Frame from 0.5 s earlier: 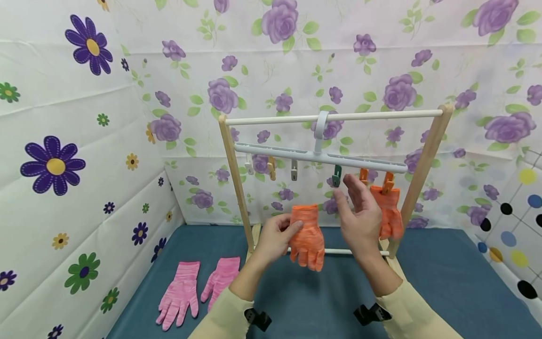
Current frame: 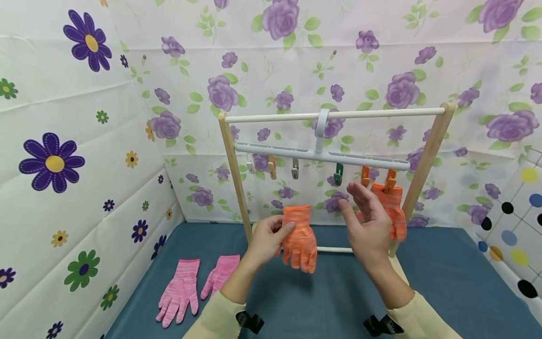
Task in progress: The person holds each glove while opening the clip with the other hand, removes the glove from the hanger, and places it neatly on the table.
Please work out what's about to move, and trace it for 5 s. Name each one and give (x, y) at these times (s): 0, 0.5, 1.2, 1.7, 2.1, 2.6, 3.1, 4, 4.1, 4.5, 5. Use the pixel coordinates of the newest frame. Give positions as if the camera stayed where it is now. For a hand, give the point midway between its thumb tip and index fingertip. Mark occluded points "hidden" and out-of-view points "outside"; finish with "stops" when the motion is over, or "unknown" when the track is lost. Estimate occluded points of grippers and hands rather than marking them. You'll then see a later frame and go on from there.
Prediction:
orange knit glove: (299, 238) (289, 243) (279, 257) (276, 271) (276, 279) (276, 286) (276, 286) (272, 265) stops
left hand: (292, 221) (283, 225) (273, 237) (272, 248) (272, 257) (271, 264) (267, 259) (274, 248) (277, 246) (295, 236) (322, 224)
right hand: (342, 191) (346, 208) (352, 227) (355, 243) (357, 251) unknown

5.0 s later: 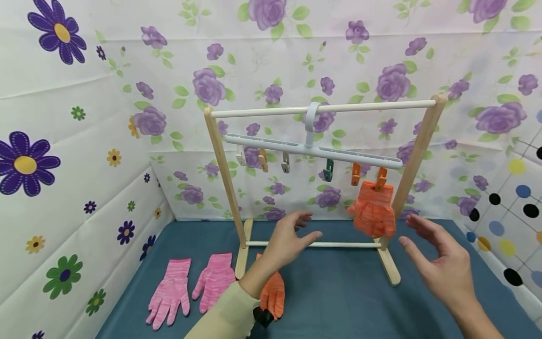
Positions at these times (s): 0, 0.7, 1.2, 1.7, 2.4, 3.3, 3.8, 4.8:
orange knit glove with dark cuff mark: (373, 209) (373, 209) (373, 209) (381, 212) (379, 221) (374, 225) (373, 226) (365, 228)
left hand: (314, 221) (348, 199) (361, 194) (365, 199) (364, 204) (361, 207) (360, 209) (354, 214)
right hand: (398, 225) (403, 215) (406, 206) (395, 191) (378, 182) (371, 183) stops

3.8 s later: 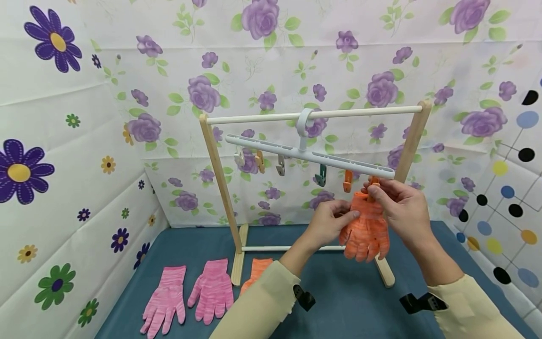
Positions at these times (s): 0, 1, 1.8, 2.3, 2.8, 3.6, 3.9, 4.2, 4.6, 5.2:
orange knit glove with dark cuff mark: (366, 228) (359, 230) (346, 238) (337, 243) (330, 247) (317, 258) (312, 263) (310, 271) (310, 279) (309, 287)
left hand: (354, 211) (347, 216) (334, 222) (327, 227) (319, 231) (307, 238) (303, 244) (300, 249) (299, 256) (296, 262)
right hand: (363, 184) (364, 183) (364, 184) (366, 183) (369, 184) (373, 199) (373, 206) (375, 214) (378, 221) (381, 231)

